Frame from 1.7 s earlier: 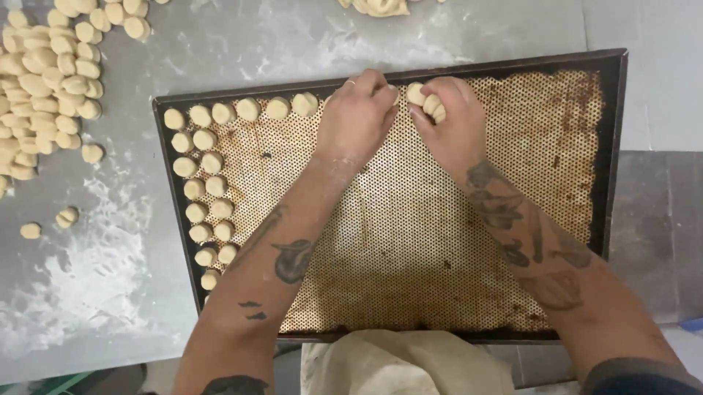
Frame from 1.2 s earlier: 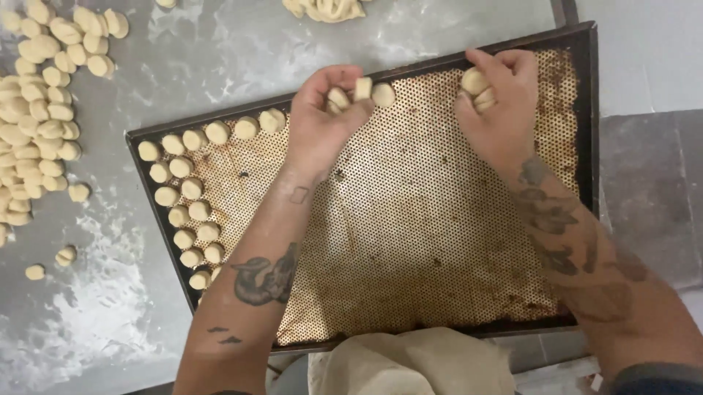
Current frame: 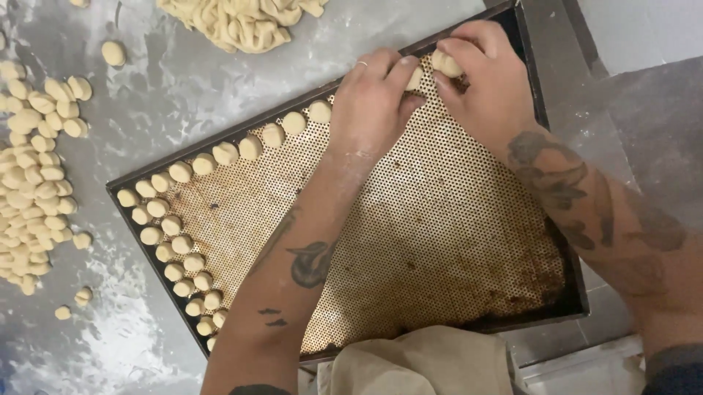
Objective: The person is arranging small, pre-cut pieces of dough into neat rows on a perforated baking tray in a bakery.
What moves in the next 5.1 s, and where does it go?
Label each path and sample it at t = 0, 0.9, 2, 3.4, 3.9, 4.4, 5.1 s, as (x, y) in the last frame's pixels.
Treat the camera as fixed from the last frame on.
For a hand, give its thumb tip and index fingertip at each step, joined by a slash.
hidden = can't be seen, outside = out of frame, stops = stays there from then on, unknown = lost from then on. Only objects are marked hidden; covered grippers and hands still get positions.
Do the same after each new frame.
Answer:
handful of dough rounds: (413, 79) (454, 52) hidden hidden hidden hidden hidden
handful of dough rounds: (446, 64) (486, 40) (334, 261) hidden hidden hidden hidden
handful of dough rounds: hidden hidden hidden hidden hidden outside (172, 208)
handful of dough rounds: hidden hidden hidden hidden hidden (69, 94) (207, 199)
left hand: (421, 95)/(411, 64) (454, 76)/(447, 52) (230, 264)/(235, 225) unknown
right hand: (439, 73)/(442, 45) (477, 62)/(488, 42) (334, 271)/(328, 257) unknown

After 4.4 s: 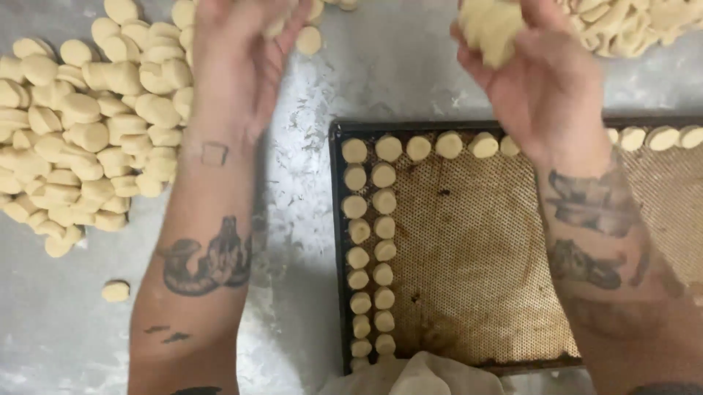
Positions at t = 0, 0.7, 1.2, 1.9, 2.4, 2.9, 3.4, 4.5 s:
handful of dough rounds: (279, 20) (422, 198) (384, 201) (393, 228) (405, 236) (417, 244) hidden hidden
handful of dough rounds: (491, 27) (462, 197) (475, 213) (473, 229) (446, 235) (454, 257) (434, 267) hidden
dough round: (177, 282) (177, 282) (177, 282) (177, 282) (177, 282) (177, 282) (177, 282) (164, 296)
left hand: (311, 33)/outside (426, 206)/(433, 175) (402, 216)/(406, 184) (407, 240)/(408, 206) (410, 237)/(423, 228) (415, 260)/(423, 240) (401, 310)/(396, 300) (110, 306)/(93, 292)
right hand: (518, 77)/(489, 28) (447, 196)/(459, 169) (465, 219)/(469, 188) (458, 234)/(467, 204) (438, 240)/(445, 220) (442, 259)/(452, 244) (428, 282)/(438, 265) (172, 300)/(169, 282)

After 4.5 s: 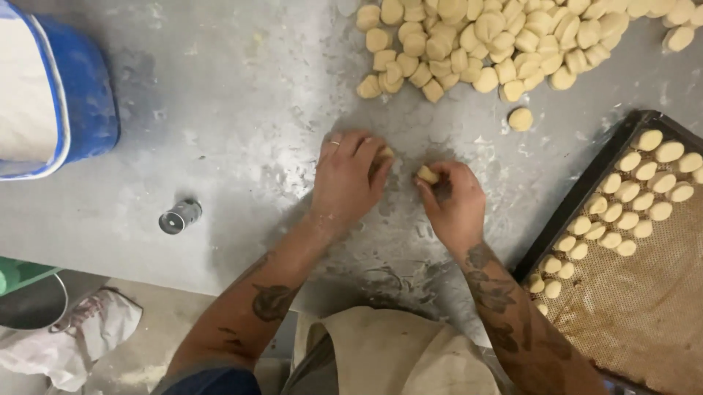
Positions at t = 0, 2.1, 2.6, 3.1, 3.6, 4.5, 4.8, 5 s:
dough round: (384, 154) (362, 116) stops
dough round: (427, 174) (384, 158) stops
handful of dough rounds: hidden (395, 14) outside (337, 24) (502, 277) (611, 267) (605, 277) (590, 291)
handful of dough rounds: hidden hidden hidden hidden (604, 309) (608, 269) (653, 303) (612, 300)
left hand: (389, 159)/(381, 140) (396, 33)/outside outside (356, 62)/outside (518, 285)/(512, 258) (603, 279)/(623, 263) (617, 297)/(616, 263) (594, 307)/(603, 286)
right hand: (419, 183)/(436, 165) outside unknown

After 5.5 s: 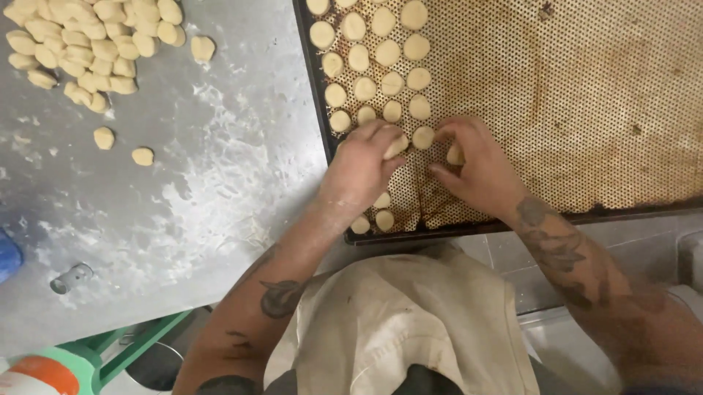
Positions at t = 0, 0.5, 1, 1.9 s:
handful of dough rounds: (395, 146) (393, 169) (378, 186) hidden
handful of dough rounds: (455, 154) (430, 166) (458, 179) hidden
left hand: (398, 156)/(403, 129) (399, 175)/(394, 157) (385, 197)/(395, 176) (404, 131)/(400, 129)
right hand: (436, 166)/(434, 137) (428, 179)/(433, 155) (446, 188)/(443, 169) (437, 160)/(435, 152)

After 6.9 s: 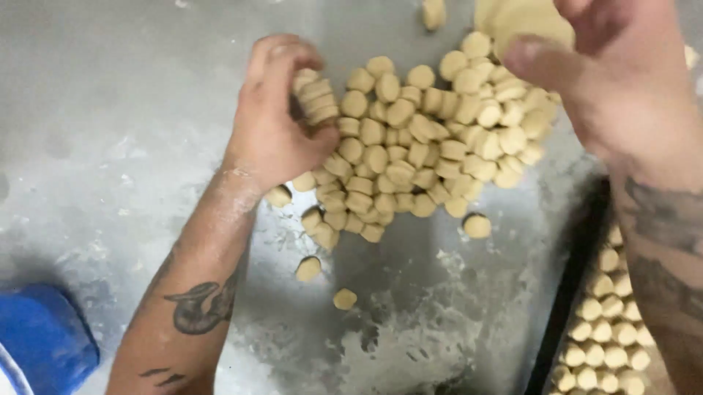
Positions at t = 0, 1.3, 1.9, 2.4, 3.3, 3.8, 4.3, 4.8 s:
handful of dough rounds: (315, 98) outside outside outside outside outside outside outside
left hand: (321, 126)/(316, 67) outside outside outside outside outside outside outside

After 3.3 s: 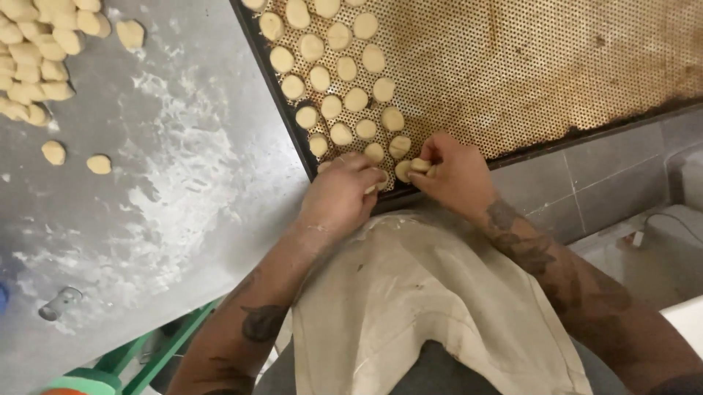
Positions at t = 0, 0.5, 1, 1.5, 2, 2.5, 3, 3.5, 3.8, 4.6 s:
handful of dough rounds: (376, 184) (349, 147) outside outside outside outside outside hidden hidden hidden
handful of dough rounds: (421, 167) (466, 135) outside outside outside outside outside hidden hidden hidden
left hand: (377, 190)/(383, 178) (366, 153)/(365, 125) outside outside outside outside outside outside (205, 30)/(214, 7) outside
right hand: (413, 173)/(427, 158) (453, 129)/(455, 109) outside outside outside outside outside outside (372, 5)/outside outside

